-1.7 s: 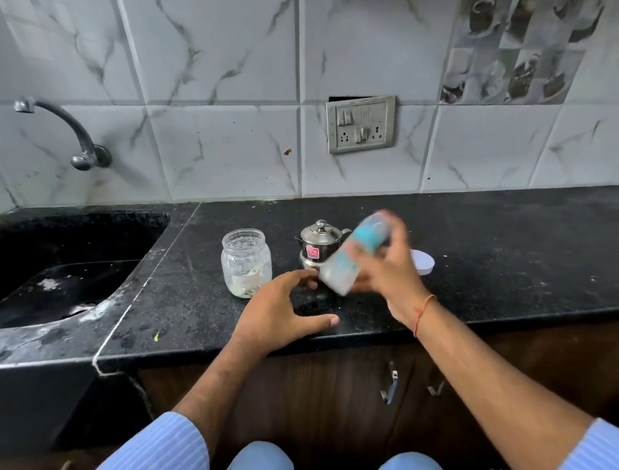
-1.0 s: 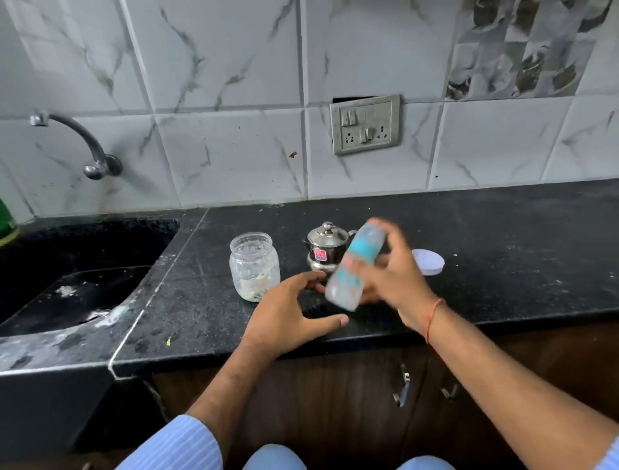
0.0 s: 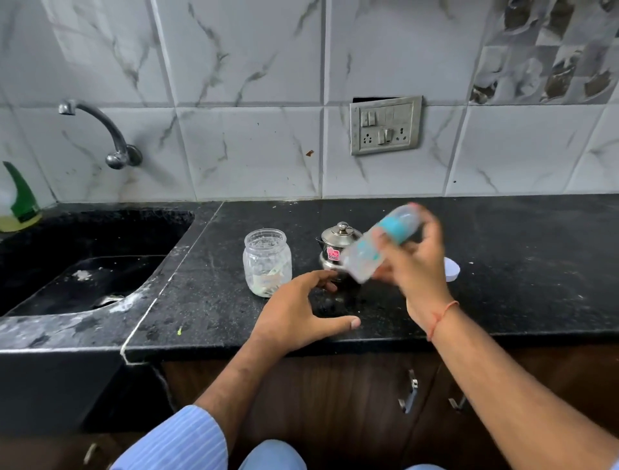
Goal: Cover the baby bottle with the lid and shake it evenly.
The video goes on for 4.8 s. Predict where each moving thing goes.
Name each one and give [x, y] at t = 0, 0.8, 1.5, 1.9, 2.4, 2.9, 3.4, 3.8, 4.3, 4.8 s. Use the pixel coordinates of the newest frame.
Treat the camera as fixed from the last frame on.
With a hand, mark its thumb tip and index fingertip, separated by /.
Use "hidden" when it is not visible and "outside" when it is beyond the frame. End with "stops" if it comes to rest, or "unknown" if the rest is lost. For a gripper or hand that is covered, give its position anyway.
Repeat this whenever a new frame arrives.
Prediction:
baby bottle with turquoise collar: [381, 242] [389, 224] [395, 225] [373, 242] [394, 233] [389, 240] [383, 243] [394, 237] [352, 265] [367, 254]
left hand: [360, 320]/[338, 272] [359, 319]/[339, 273] [360, 319]/[338, 271] [359, 320]/[338, 272] [359, 320]/[338, 273] [361, 320]/[339, 272] [359, 319]/[339, 272] [358, 320]/[338, 272] [342, 302]/[338, 288] [356, 320]/[330, 263]
right hand: [374, 233]/[404, 210] [377, 214]/[407, 191] [380, 218]/[408, 200] [366, 233]/[394, 208] [382, 229]/[411, 211] [374, 235]/[402, 216] [377, 231]/[404, 211] [378, 235]/[407, 215] [345, 280]/[367, 221] [356, 256]/[388, 211]

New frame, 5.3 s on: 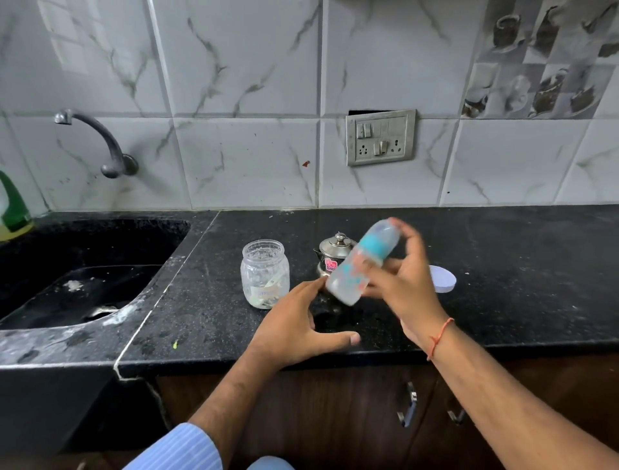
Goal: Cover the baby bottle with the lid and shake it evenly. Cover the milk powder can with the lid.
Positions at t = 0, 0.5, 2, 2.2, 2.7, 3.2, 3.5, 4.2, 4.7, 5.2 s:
baby bottle with turquoise collar: [364, 262] [375, 254] [397, 270] [397, 258] [392, 259] stops
clear milk powder jar: [265, 274] [265, 274] [265, 274] [265, 274] [265, 274] [266, 272] [294, 282] [318, 294] stops
round pale lavender lid: [439, 279] [439, 279] [439, 279] [439, 279] [439, 279] [455, 292] [449, 333] [296, 284] [261, 291] [269, 293]
left hand: [359, 338]/[330, 271] [358, 333]/[329, 274] [344, 309]/[333, 280] [344, 306]/[332, 280] [308, 287]/[295, 264] [293, 283]/[220, 250] [324, 301]/[280, 265] [342, 331]/[307, 279] [341, 326]/[306, 281] [341, 324]/[307, 281]
right hand: [358, 260]/[388, 225] [363, 255]/[392, 228] [388, 282]/[402, 230] [388, 271]/[401, 226] [396, 275]/[425, 227] [419, 285]/[445, 257] [397, 318]/[410, 266] [325, 279]/[308, 229] [304, 288]/[298, 259] [297, 264]/[295, 254]

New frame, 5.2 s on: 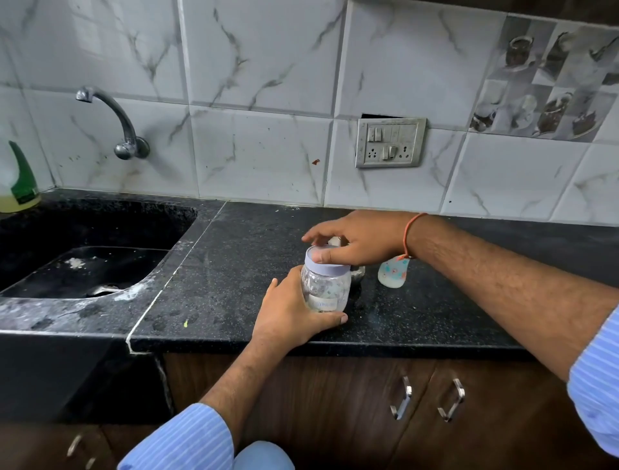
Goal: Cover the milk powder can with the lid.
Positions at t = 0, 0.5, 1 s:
left hand: [347, 315]/[315, 274] [346, 315]/[315, 275] [339, 304]/[306, 271]
right hand: [311, 254]/[307, 245] [326, 270]/[305, 239] [324, 273]/[317, 222]

